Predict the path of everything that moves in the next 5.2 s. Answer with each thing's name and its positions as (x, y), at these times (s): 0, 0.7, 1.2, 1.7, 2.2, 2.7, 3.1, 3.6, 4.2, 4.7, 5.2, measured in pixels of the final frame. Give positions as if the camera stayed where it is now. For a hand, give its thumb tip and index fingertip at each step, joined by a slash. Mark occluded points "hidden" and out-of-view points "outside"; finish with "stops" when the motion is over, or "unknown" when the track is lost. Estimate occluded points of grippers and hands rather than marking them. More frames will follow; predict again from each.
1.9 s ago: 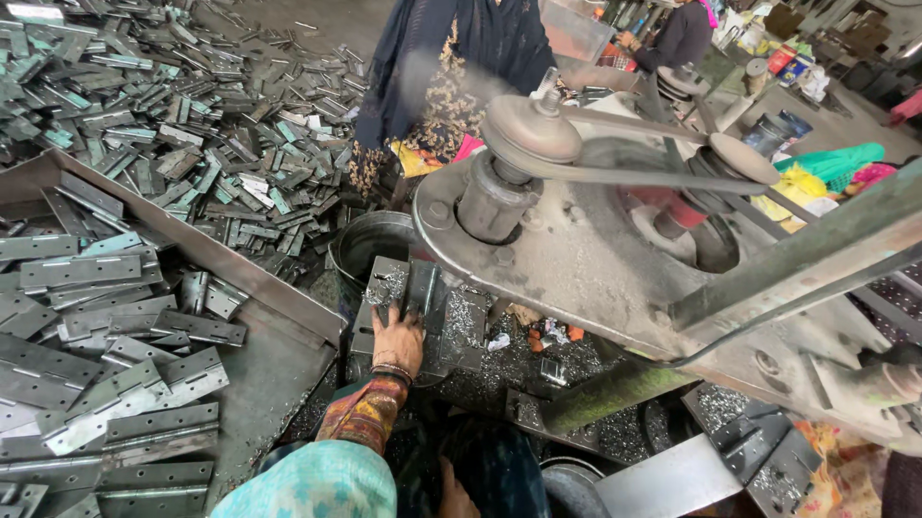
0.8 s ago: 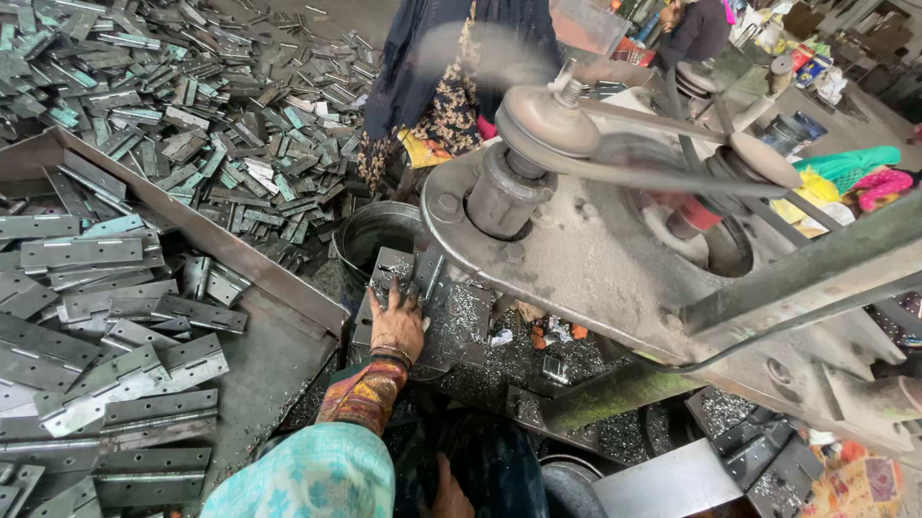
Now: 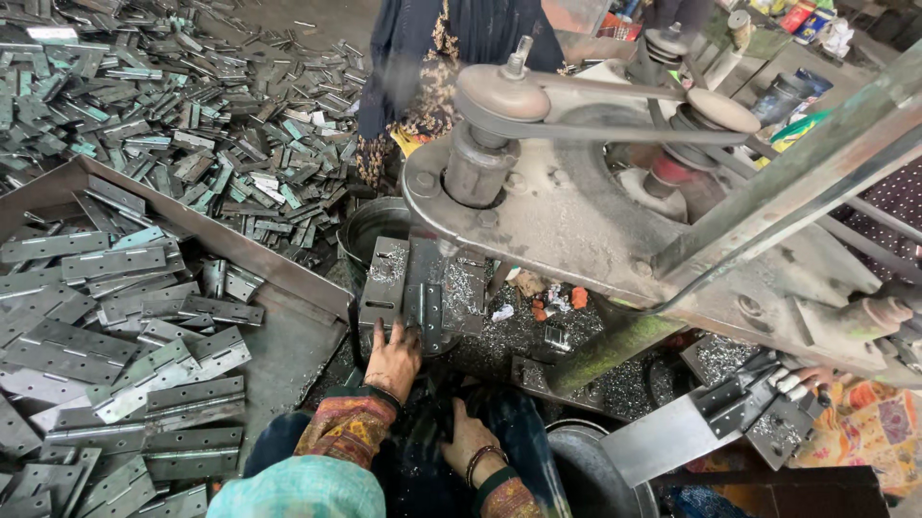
steel hinge: (422, 309) (453, 332) (431, 317) (431, 305) (425, 302) (422, 284) (425, 276) (427, 274) (424, 272) (431, 260) (425, 265)
left hand: (410, 360)/(415, 338) (423, 325)/(425, 316) (427, 359)/(418, 330) (422, 348)/(422, 332) (420, 342)/(419, 328) (420, 323)/(416, 315) (423, 323)/(419, 320) (425, 316)/(418, 316) (425, 314)/(416, 303) (425, 310)/(417, 289) (229, 419)/(228, 393)
right hand: (443, 446)/(459, 398) (464, 358)/(475, 340) (444, 379)/(443, 341) (453, 474)/(470, 419) (441, 475)/(462, 418) (434, 467)/(457, 418) (447, 466)/(466, 412) (433, 475)/(456, 428) (445, 472)/(463, 419) (447, 457)/(466, 416) (464, 438)/(483, 397)

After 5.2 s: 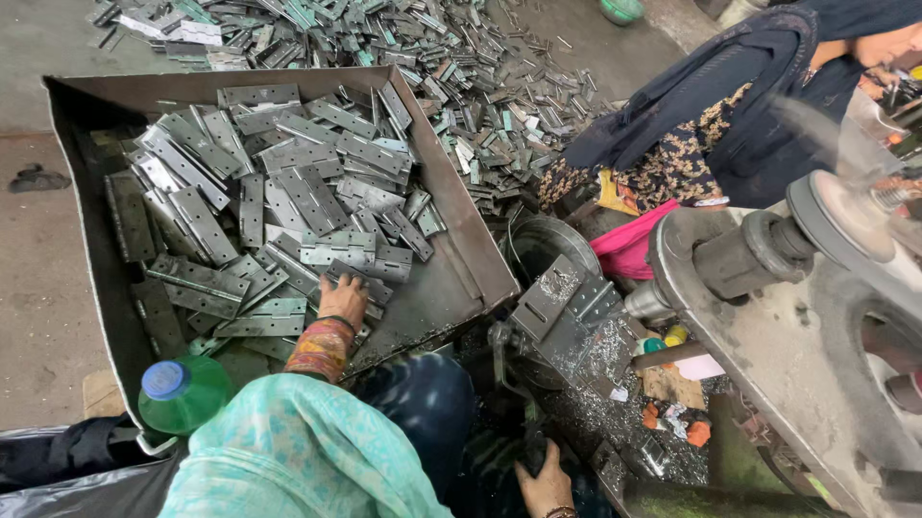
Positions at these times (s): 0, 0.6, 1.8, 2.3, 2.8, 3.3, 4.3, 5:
steel hinge: (360, 286) (401, 273) (606, 328) (603, 319) (602, 317) (602, 308) (615, 296) (612, 298)
left hand: (354, 311)/(364, 291) (380, 286)/(378, 278) (552, 358)/(555, 348) (540, 357)/(543, 344) (548, 350)/(546, 336) (557, 338)/(554, 329) (557, 330)/(562, 313) (561, 328)/(563, 314)
right hand: (518, 465)/(553, 442) (504, 460)/(537, 435) (476, 475)/(514, 452) (503, 477)/(540, 442) (475, 477)/(514, 450) (483, 491)/(524, 455) (484, 484)/(524, 452) (474, 487)/(514, 462)

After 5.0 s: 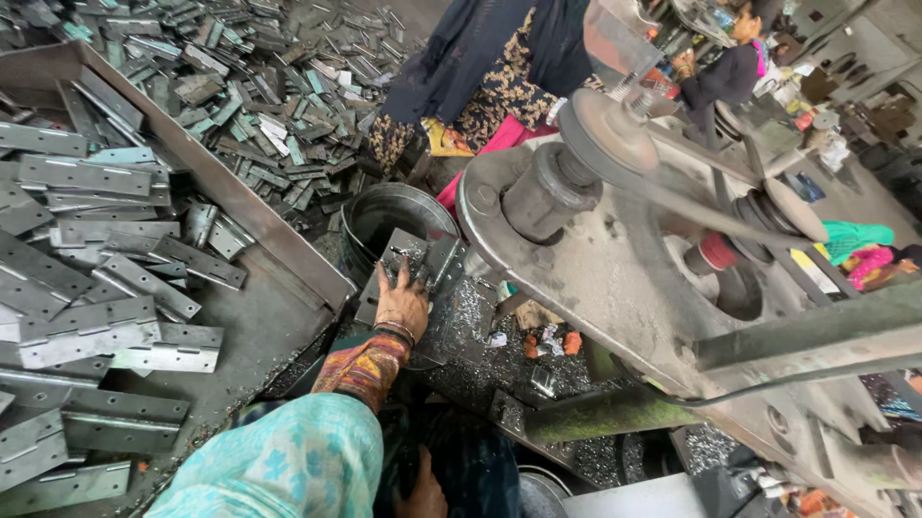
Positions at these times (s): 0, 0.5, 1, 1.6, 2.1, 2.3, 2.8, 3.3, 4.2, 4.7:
steel hinge: (439, 268) (437, 268) (432, 300) (440, 331) (433, 326) (432, 315) (435, 295) (435, 290) (439, 274) (439, 271)
left hand: (424, 299)/(424, 283) (418, 307)/(416, 293) (407, 344)/(412, 324) (418, 324)/(423, 307) (414, 314)/(411, 287) (422, 361)/(419, 326) (412, 336)/(415, 325) (417, 337)/(412, 329) (422, 322)/(417, 315) (429, 316)/(422, 307)
right hand: (393, 485)/(427, 440) (410, 470)/(436, 420) (414, 463)/(441, 412) (443, 391)/(458, 370) (438, 374)/(443, 346) (428, 380)/(434, 345) (407, 473)/(438, 421) (410, 468)/(439, 416) (414, 465)/(440, 413) (395, 468)/(425, 426)

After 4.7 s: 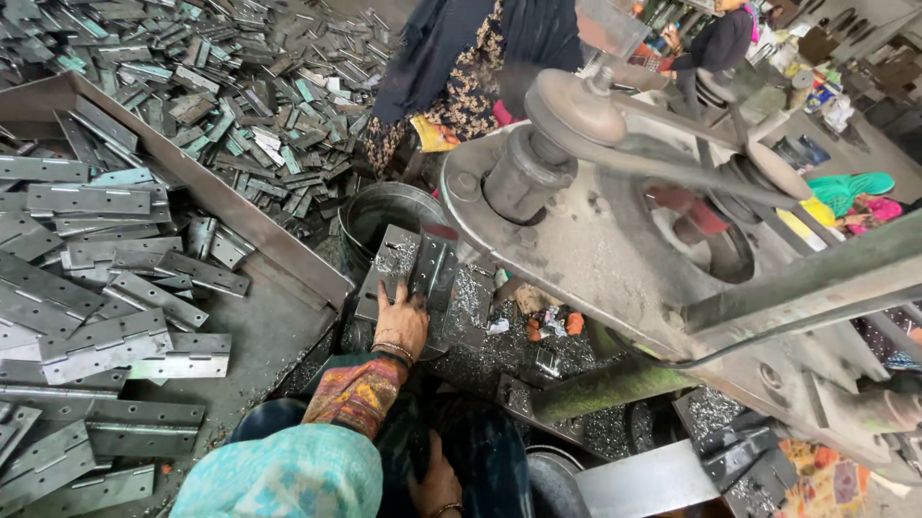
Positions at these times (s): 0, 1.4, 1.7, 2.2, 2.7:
steel hinge: (144, 429) (144, 429) (165, 420) (185, 364) (412, 325)
drill press lever with black grip: hidden (448, 415) (446, 417) (431, 428) (429, 433)
left hand: (428, 318)/(421, 310) (255, 382)/(254, 356) (198, 414)/(203, 381) (197, 390)/(225, 359) (397, 300)/(386, 263)
right hand: (409, 471)/(436, 427) (438, 440)/(460, 396) (437, 440)/(458, 396) (425, 452)/(443, 407) (422, 465)/(444, 411)

